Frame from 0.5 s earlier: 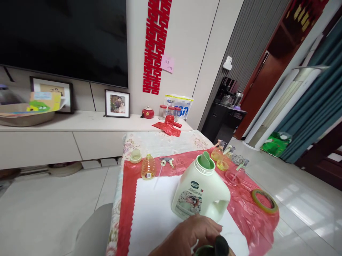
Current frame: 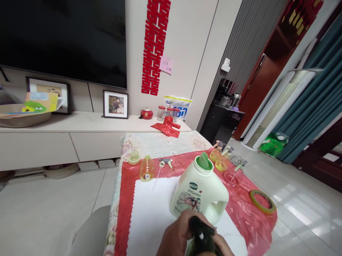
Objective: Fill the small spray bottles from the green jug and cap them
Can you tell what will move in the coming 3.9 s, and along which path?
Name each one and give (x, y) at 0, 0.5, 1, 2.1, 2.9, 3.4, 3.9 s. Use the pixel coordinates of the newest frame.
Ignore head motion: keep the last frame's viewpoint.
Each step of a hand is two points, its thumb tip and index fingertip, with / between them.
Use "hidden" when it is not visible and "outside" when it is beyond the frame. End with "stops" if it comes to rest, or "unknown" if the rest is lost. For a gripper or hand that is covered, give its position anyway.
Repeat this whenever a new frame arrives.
dark green bottle: (232, 238) (253, 227) (227, 165) (227, 157) (228, 148) (227, 155) outside
black pump head with tube: (177, 209) (149, 184) (160, 202) (159, 203) (159, 203) (159, 201) (144, 185)

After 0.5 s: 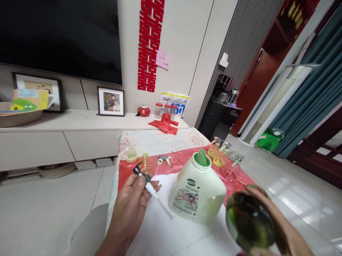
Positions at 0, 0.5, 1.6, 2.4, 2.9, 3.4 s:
dark green bottle: (250, 221) (225, 161) (225, 153) (226, 145) (225, 151) outside
black pump head with tube: (146, 182) (158, 199) (158, 200) (158, 200) (157, 198) (142, 183)
left hand: (147, 174)/(145, 172) (163, 191)/(161, 192) (163, 193)/(161, 194) (162, 192)/(161, 194) (161, 193)/(159, 191) (138, 176)/(143, 174)
right hand: (250, 240)/(248, 190) (227, 169)/(219, 146) (236, 158)/(212, 146) (231, 156)/(210, 148) (236, 159)/(213, 145) outside/(189, 218)

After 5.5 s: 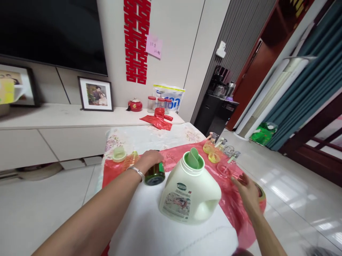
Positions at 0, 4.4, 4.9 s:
grey trigger spray head with green collar: (234, 156) (181, 232) (166, 217)
left hand: (165, 151)/(162, 149) outside outside/(168, 222)

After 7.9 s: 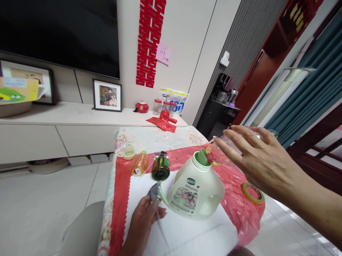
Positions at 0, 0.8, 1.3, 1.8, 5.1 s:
pink clear bottle: (230, 148) (239, 237) (187, 245) (154, 223) (154, 178)
grey trigger spray head with green collar: (156, 191) (140, 182) (148, 171) (147, 187) (157, 157)
grey trigger spray head with pale collar: (224, 147) (224, 147) (224, 147) (224, 147) (195, 226)
left hand: (160, 199)/(156, 200) (147, 189)/(143, 185) (153, 180)/(147, 176) (148, 184)/(153, 186) outside/(210, 240)
right hand: (238, 152)/(219, 142) outside/(228, 199) outside/(186, 213) (149, 232)/(166, 196) unknown

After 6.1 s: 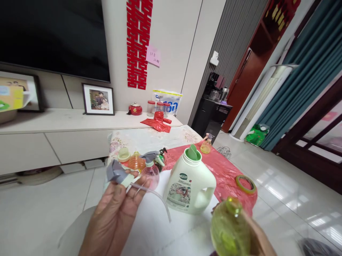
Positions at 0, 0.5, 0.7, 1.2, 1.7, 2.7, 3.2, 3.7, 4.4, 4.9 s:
yellow ribbed bottle: hidden (217, 158) (216, 156) (215, 152) (215, 150) (217, 139) (225, 151) (199, 238) (195, 237) (191, 235)
grey trigger spray head with pale collar: (120, 175) (146, 193) (147, 196) (147, 195) (147, 196) (147, 197) (142, 194) (123, 180) (122, 180) (140, 188)
left hand: (127, 179)/(126, 169) (153, 202)/(151, 195) (152, 202)/(151, 196) (153, 203)/(152, 197) (151, 203)/(152, 197) (151, 203)/(152, 196) (147, 203)/(147, 197) (132, 186)/(130, 179) (132, 188)/(132, 176) (148, 197)/(149, 189)

